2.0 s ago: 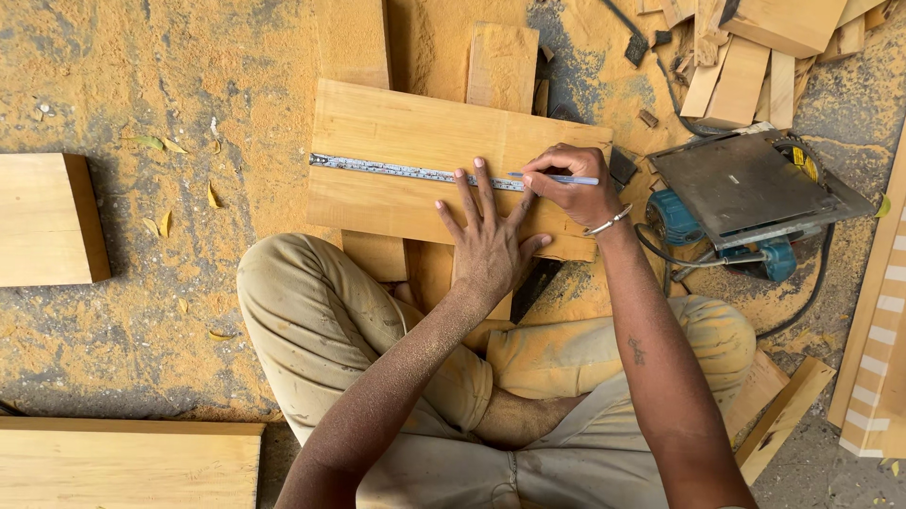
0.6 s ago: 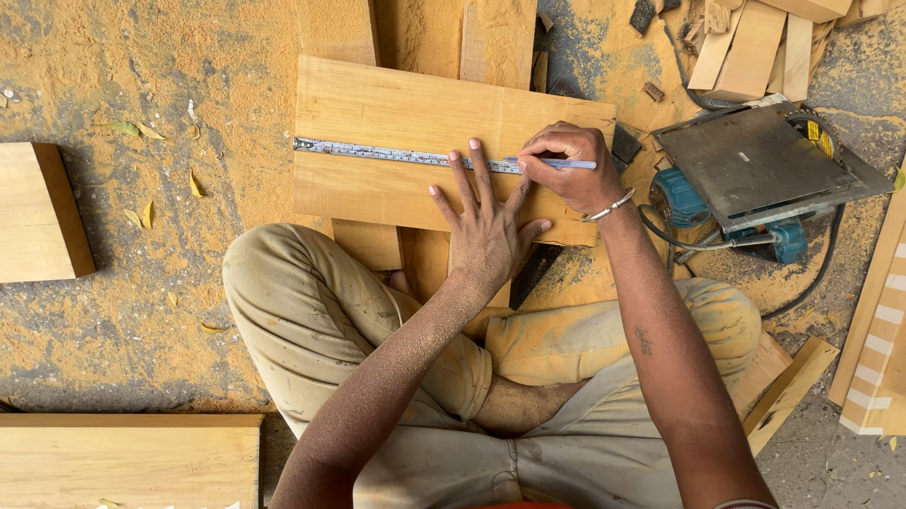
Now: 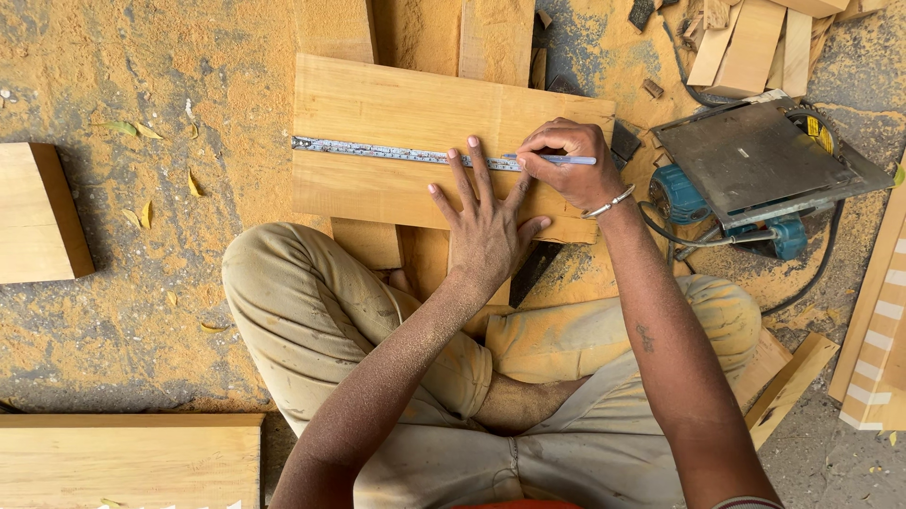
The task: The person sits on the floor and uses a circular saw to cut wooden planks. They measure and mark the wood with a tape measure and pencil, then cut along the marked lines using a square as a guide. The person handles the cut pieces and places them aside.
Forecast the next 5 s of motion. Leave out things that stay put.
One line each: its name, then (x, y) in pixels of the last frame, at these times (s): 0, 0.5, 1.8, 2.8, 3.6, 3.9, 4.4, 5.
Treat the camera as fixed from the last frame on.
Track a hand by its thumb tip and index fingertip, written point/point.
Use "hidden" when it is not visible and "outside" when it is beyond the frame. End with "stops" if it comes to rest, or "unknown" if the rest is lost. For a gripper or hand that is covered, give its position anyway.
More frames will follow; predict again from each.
wide wooden plank with cracked end: (452, 147) (452, 147) (472, 83) outside (490, 32) (491, 66) (467, 140) (472, 156)
blue tape measure: (412, 154) (414, 153) (635, 287) hidden hidden (647, 313) (611, 236) (605, 243)
light blue pencil: (558, 160) (553, 171) (643, 291) (407, 77) (546, 247) (581, 307) hidden hidden
left hand: (552, 220)/(528, 161) (549, 221)/(520, 154) (386, 60)/(402, 31) outside outside (402, 47)/(431, 10) (404, 177)/(423, 149) (425, 202)/(458, 151)
right hand: (520, 158)/(524, 153) (529, 177)/(528, 162) (619, 284)/(626, 265) (396, 75)/(379, 49) (533, 243)/(532, 222) (563, 296)/(568, 284) (574, 251)/(587, 227) (552, 235)/(584, 235)

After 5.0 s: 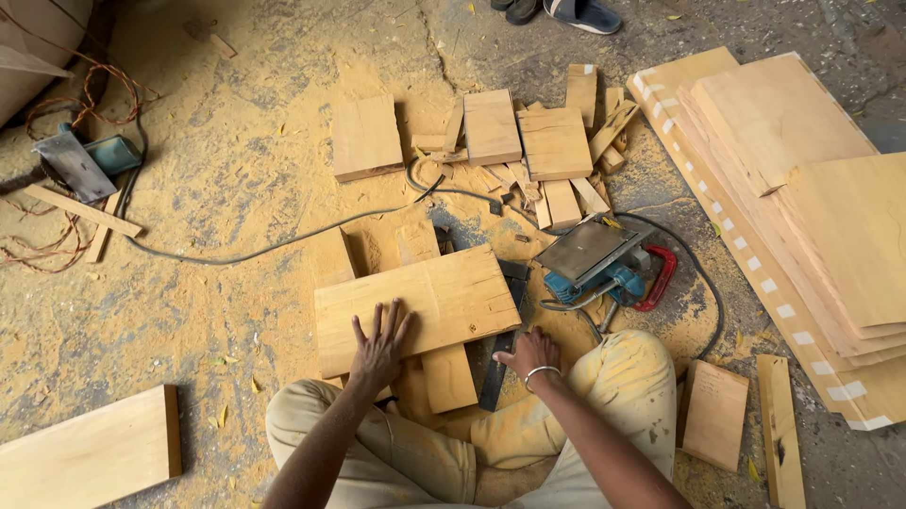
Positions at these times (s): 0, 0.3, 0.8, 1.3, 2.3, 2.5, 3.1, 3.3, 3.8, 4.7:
wide wooden plank with cracked end: (416, 310) (419, 300) (406, 258) (405, 253) (428, 306) (429, 316) (421, 309) stops
light blue pencil: hidden hidden hidden hidden hidden hidden (482, 326) (491, 306) (457, 263) (428, 248)
dark metal try square: (501, 351) (501, 351) (514, 317) (515, 315) (586, 385) (568, 372) (432, 293) stops
left hand: (399, 353)/(408, 310) (395, 337)/(411, 295) (380, 279)/(389, 256) (380, 274)/(382, 252) (436, 368)/(416, 312) (430, 339)/(413, 314) (393, 268)/(379, 254) (397, 264)/(384, 254) (397, 266)/(386, 258) (400, 268)/(388, 260)
right hand: (496, 354)/(525, 350) (498, 341)/(521, 338) (497, 342)/(522, 344) (499, 334)/(519, 341) (600, 446)/(601, 449) (575, 418)/(576, 435) (472, 345)/(478, 350) (491, 320)/(485, 314) (457, 267)/(455, 271) (433, 261)/(436, 259)

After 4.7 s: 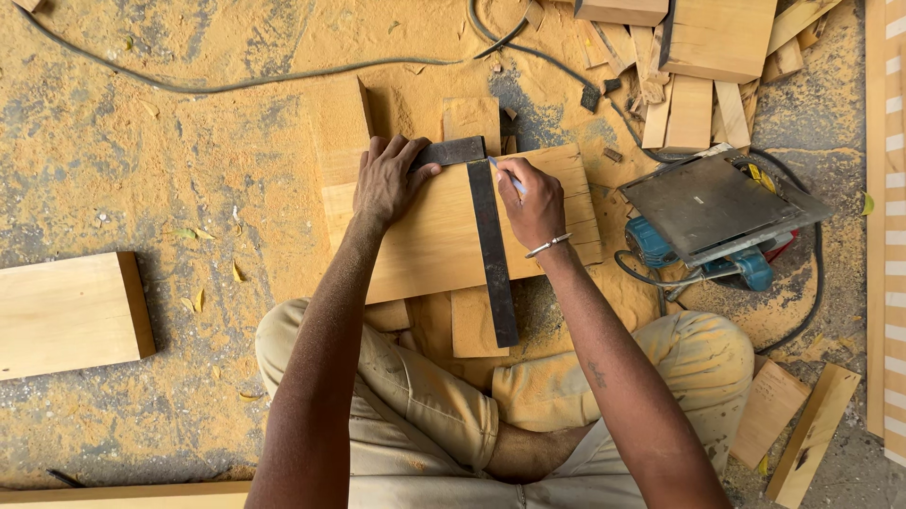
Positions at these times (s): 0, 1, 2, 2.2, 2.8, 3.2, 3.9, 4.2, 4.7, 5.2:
light blue pencil: (511, 177) (511, 181) (547, 305) (540, 278) (572, 269) (533, 344) (533, 344) (533, 344) (533, 344) hidden
dark metal try square: (488, 233) (489, 237) (492, 238) (492, 238) (497, 239) (491, 231) (501, 234) (512, 227) (523, 228) (529, 229)
teal circular saw: (715, 219) (715, 219) (715, 219) (715, 219) (715, 219) (715, 219) (705, 214) (699, 212) (714, 228) (630, 320)
left hand: (445, 169)/(424, 144) (445, 170)/(424, 146) (447, 173)/(425, 148) (449, 169)/(427, 144) (452, 171)/(430, 151) (453, 165)/(424, 147) (460, 162)/(441, 149) (481, 165)/(451, 147) (482, 160)/(456, 146) (480, 162)/(465, 141)
right hand: (499, 174)/(502, 168) (500, 176)/(503, 171) (530, 305)/(538, 312) (529, 269)/(533, 280) (546, 267)/(552, 268) (590, 323)/(600, 308) (753, 272)/(707, 250) (748, 267)/(722, 253) (764, 281)/(767, 253) (648, 352)/(655, 362)

